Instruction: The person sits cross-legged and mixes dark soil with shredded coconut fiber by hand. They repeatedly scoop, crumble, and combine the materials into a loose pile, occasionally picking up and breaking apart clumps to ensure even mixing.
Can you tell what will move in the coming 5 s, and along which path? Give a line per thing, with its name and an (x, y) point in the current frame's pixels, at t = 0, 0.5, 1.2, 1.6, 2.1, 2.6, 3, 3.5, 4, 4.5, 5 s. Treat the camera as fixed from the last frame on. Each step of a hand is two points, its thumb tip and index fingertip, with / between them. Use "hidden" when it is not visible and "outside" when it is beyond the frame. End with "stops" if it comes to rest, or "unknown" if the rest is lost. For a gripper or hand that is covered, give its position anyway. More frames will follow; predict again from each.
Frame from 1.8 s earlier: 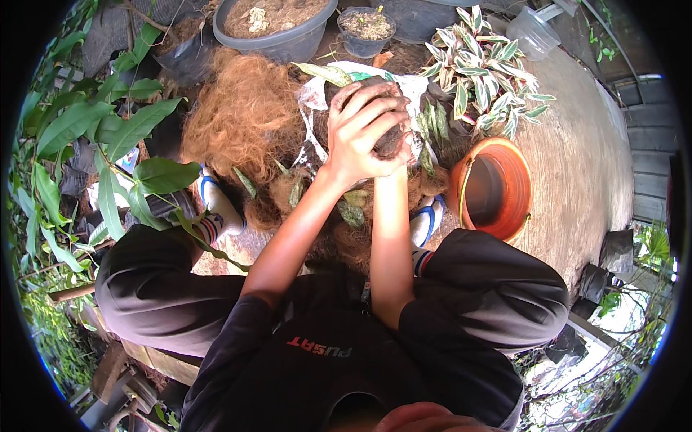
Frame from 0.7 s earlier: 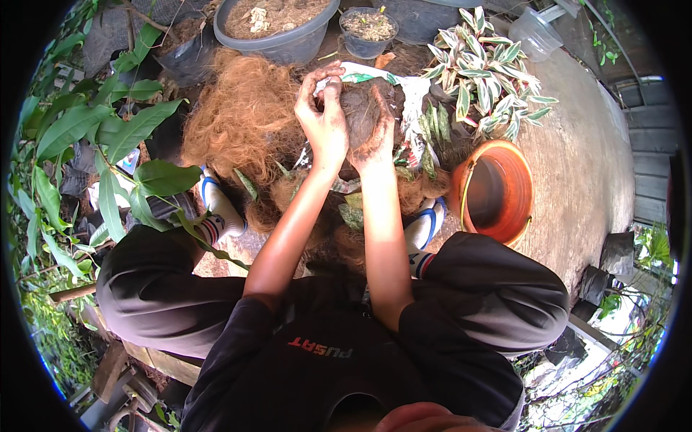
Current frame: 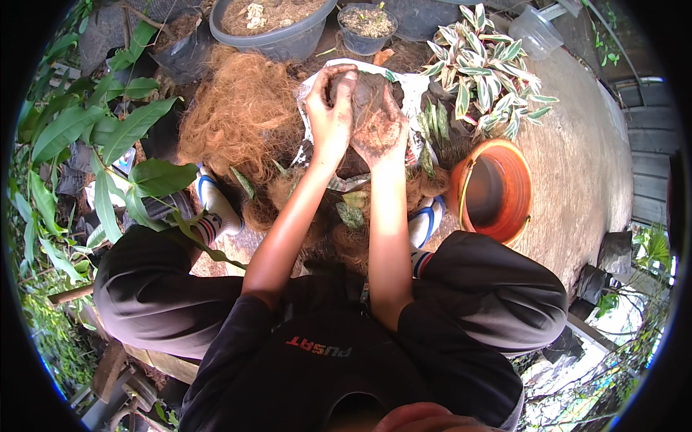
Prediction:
soil ball with leaf cutting: (362, 103) (363, 102) (342, 96) (346, 96) (368, 105) (380, 116) (377, 113) (377, 111) (385, 118) (364, 119) (365, 117)
left hand: (351, 76)/(355, 72) (344, 77)/(358, 74) (306, 73)/(334, 65) (317, 67)/(343, 63) (358, 79)/(371, 76) (385, 93)/(391, 87) (385, 92)/(390, 88) (368, 91)/(374, 88) (392, 108)/(393, 97) (383, 126)/(380, 111) (388, 108)/(380, 88)
right hand: (391, 95)/(371, 81) (391, 90)/(368, 76) (370, 97)/(361, 84) (379, 86)/(356, 74) (398, 92)/(377, 78) (403, 93)/(387, 79) (406, 92)/(390, 81) (402, 94)/(386, 83) (414, 102)/(395, 91) (402, 87)/(357, 79) (395, 87)/(366, 77)

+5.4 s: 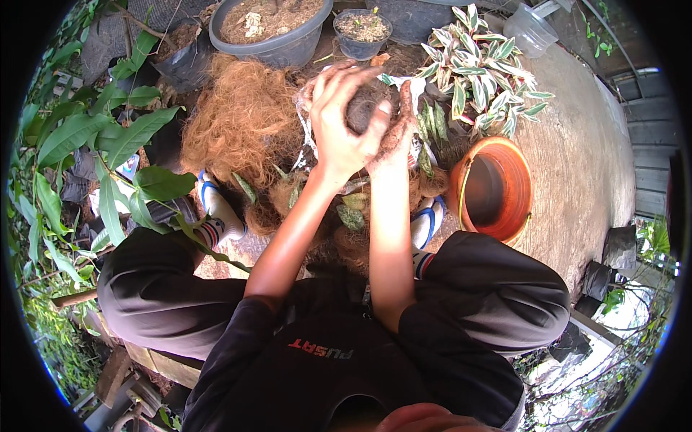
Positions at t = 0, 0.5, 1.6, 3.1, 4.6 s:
left hand: (390, 104)/(379, 79) (390, 117)/(387, 99) (395, 122)/(396, 106) (394, 113)/(389, 101) (376, 106)/(376, 96)
right hand: (409, 85)/(377, 74) (393, 101)/(375, 90) (398, 99)/(381, 87) (408, 105)/(386, 93) (393, 98)/(375, 88)

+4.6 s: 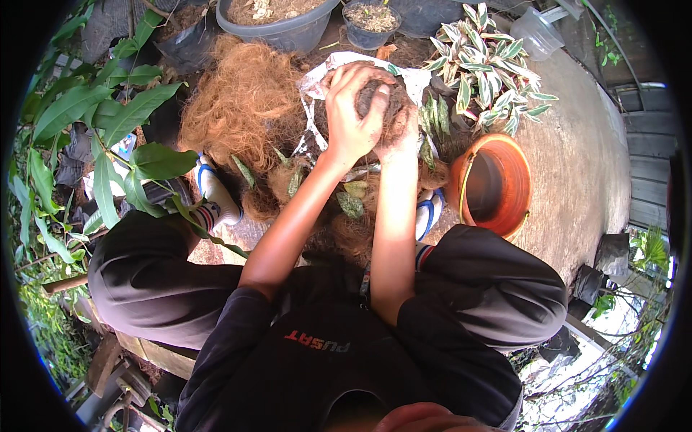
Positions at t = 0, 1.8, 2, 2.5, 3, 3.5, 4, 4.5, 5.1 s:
soil ball with leaf cutting: (379, 105) (368, 110) (368, 110) (372, 99) (373, 95) (318, 97) (289, 142) (298, 139) (305, 141)
left hand: (387, 92)/(387, 82) (364, 90)/(369, 88) (363, 90)/(368, 90) (376, 87)/(371, 67) (343, 64)/(354, 65) (300, 74)/(335, 70) (271, 137)/(292, 115) (275, 144)/(309, 112) (282, 138)/(314, 113)
right hand: (402, 86)/(385, 76) (391, 96)/(375, 88) (390, 96)/(373, 88) (394, 87)/(371, 79) (406, 80)/(385, 74) (418, 65)/(400, 76) (339, 120)/(356, 104) (377, 125)/(392, 125) (389, 103)/(383, 103)

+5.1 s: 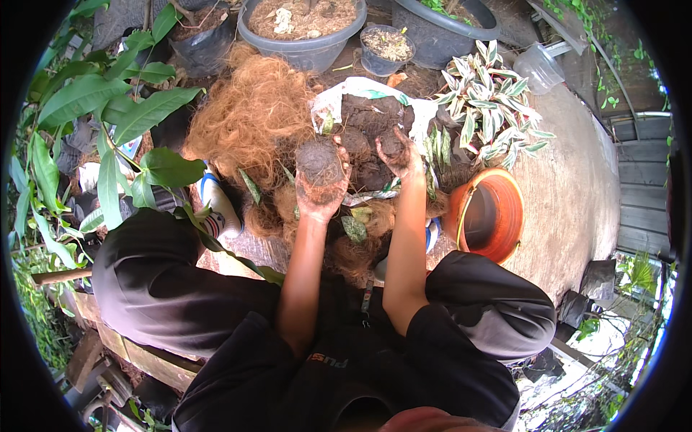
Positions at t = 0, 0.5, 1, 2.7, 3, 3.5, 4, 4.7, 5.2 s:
soil ball with leaf cutting: (320, 164) (332, 165) (333, 164) (331, 164) (327, 164) (333, 168) stops
handful of dark soil: (393, 146) (396, 155) (383, 157) hidden hidden hidden hidden hidden hidden
left hand: (299, 160)/(331, 138) (306, 152)/(337, 140) (310, 152)/(321, 142) (311, 163)/(317, 148) (295, 157)/(310, 145) (325, 152)/(323, 146) (325, 147)/(317, 147) (311, 150)/(317, 149) (326, 151)/(331, 147)
right hand: (398, 132)/(391, 131) (379, 145)/(384, 150) (374, 154)/(382, 147) (355, 133)/(330, 133) (365, 131)/(354, 126) (347, 151)/(332, 148) (352, 142)/(332, 140) (345, 141)/(329, 135) (349, 145)/(333, 139)

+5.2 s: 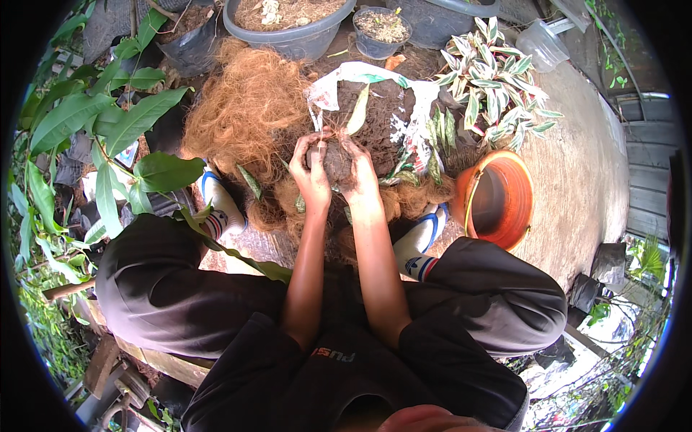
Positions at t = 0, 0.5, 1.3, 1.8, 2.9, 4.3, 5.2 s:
soil ball with leaf cutting: (333, 162) (333, 158) (330, 156) (324, 164) (326, 163) (295, 160) (202, 200)
left hand: (321, 143)/(327, 137) (335, 141)/(332, 135) (305, 141)/(312, 137) (308, 150)/(314, 140) (322, 147)/(326, 138) (291, 139)/(289, 142) (194, 187)/(206, 184)
right hand: (346, 134)/(329, 129) (351, 130)/(341, 126) (349, 133)/(336, 131) (340, 130)/(324, 127) (360, 135)/(338, 127) (324, 131)/(311, 139) (221, 141)/(218, 120)

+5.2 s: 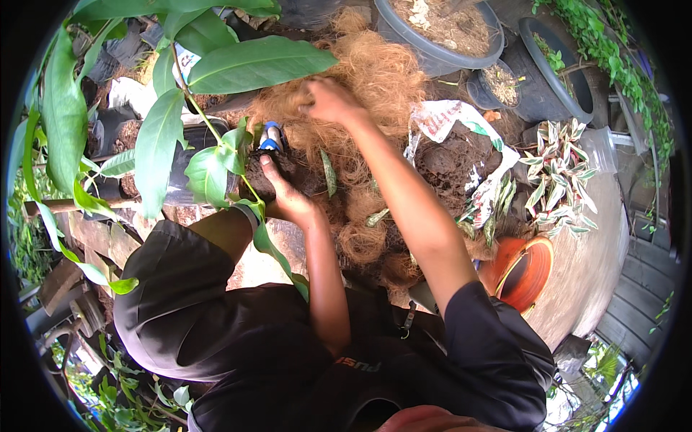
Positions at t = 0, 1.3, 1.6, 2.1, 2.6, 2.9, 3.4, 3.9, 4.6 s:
soil ball with leaf cutting: (265, 176) (390, 177) (396, 177) (396, 204) (380, 187) (402, 203) (412, 202) (383, 181) (381, 174)
clump of coconut fiber: (319, 113) (420, 170) (432, 179) (444, 204) (461, 190) (460, 203) (472, 194) (491, 181) (459, 169)
left hand: (266, 160)/(272, 157) (358, 160)/(401, 138) (372, 154)/(408, 144) (378, 169)/(414, 170) (349, 160)/(388, 160) (381, 172)/(407, 180) (409, 174)/(426, 176) (347, 160)/(399, 140) (352, 156)/(382, 144)
right hand: (303, 113)/(306, 88) (458, 149)/(466, 136) (439, 192)/(469, 155) (472, 186)/(468, 176) (495, 210)/(504, 171) (467, 210)/(491, 173) (507, 200)/(490, 181) (511, 204)/(507, 176) (491, 192)/(470, 168)

